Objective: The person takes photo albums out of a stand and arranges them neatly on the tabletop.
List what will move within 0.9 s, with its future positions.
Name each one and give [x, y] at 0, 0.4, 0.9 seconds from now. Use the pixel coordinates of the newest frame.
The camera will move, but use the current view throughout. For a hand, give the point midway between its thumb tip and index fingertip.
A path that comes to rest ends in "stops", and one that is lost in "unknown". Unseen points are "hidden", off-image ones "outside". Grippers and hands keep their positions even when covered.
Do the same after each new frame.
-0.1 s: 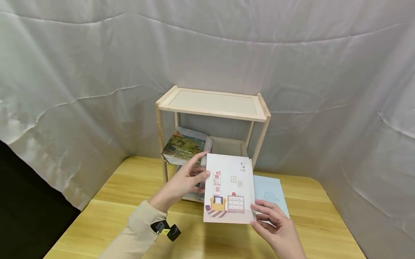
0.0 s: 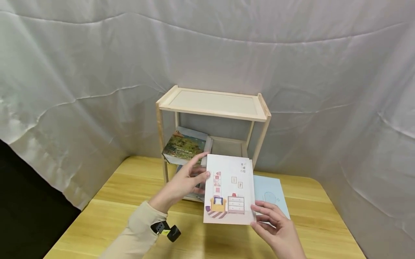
white photo album with room illustration: [229, 189] [229, 196] [234, 206]
left hand: [210, 163] [210, 169] [214, 177]
right hand: [251, 215] [252, 221] [255, 230]

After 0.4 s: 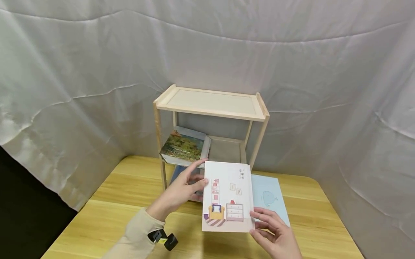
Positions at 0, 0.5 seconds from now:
white photo album with room illustration: [228, 196] [232, 206]
left hand: [208, 169] [212, 177]
right hand: [250, 221] [254, 230]

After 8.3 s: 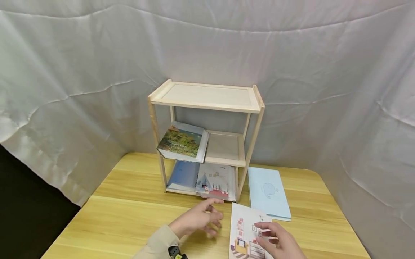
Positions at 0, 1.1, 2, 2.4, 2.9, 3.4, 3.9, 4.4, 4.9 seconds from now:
left hand: [224, 210] [204, 201] [180, 192] [171, 185] [163, 176] [159, 170] [158, 164] [158, 160] [161, 158]
right hand: [257, 233] [253, 205] [238, 185] [231, 173] [224, 160] [217, 148] [214, 139] [209, 135] [208, 132]

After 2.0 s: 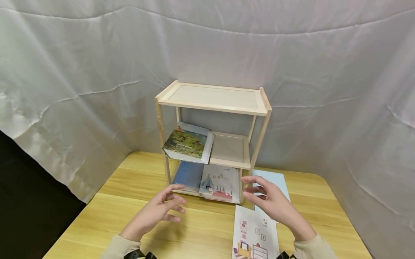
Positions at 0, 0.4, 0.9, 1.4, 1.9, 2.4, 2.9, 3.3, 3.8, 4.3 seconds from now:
left hand: [185, 193] [176, 185] [168, 176] [164, 170] [164, 164] [163, 160] [166, 158] [167, 154] [166, 150] unknown
right hand: [243, 188] [236, 175] [229, 161] [222, 149] [219, 141] [214, 136] [213, 133] [213, 131] [212, 130] unknown

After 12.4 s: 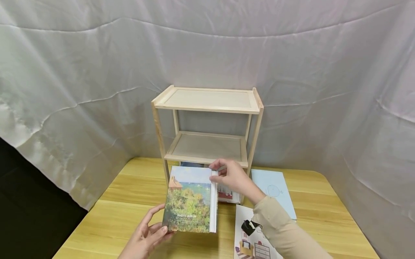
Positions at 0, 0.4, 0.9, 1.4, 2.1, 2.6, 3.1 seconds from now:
photo album with green landscape painting cover: [191, 199] [192, 203] [192, 205] [193, 209] [197, 215] [201, 220] [201, 223]
left hand: [168, 214] [168, 217] [169, 219] [169, 223] [175, 227] [181, 231] [180, 233]
right hand: [211, 174] [211, 177] [211, 179] [212, 184] [215, 190] [218, 197] [218, 202]

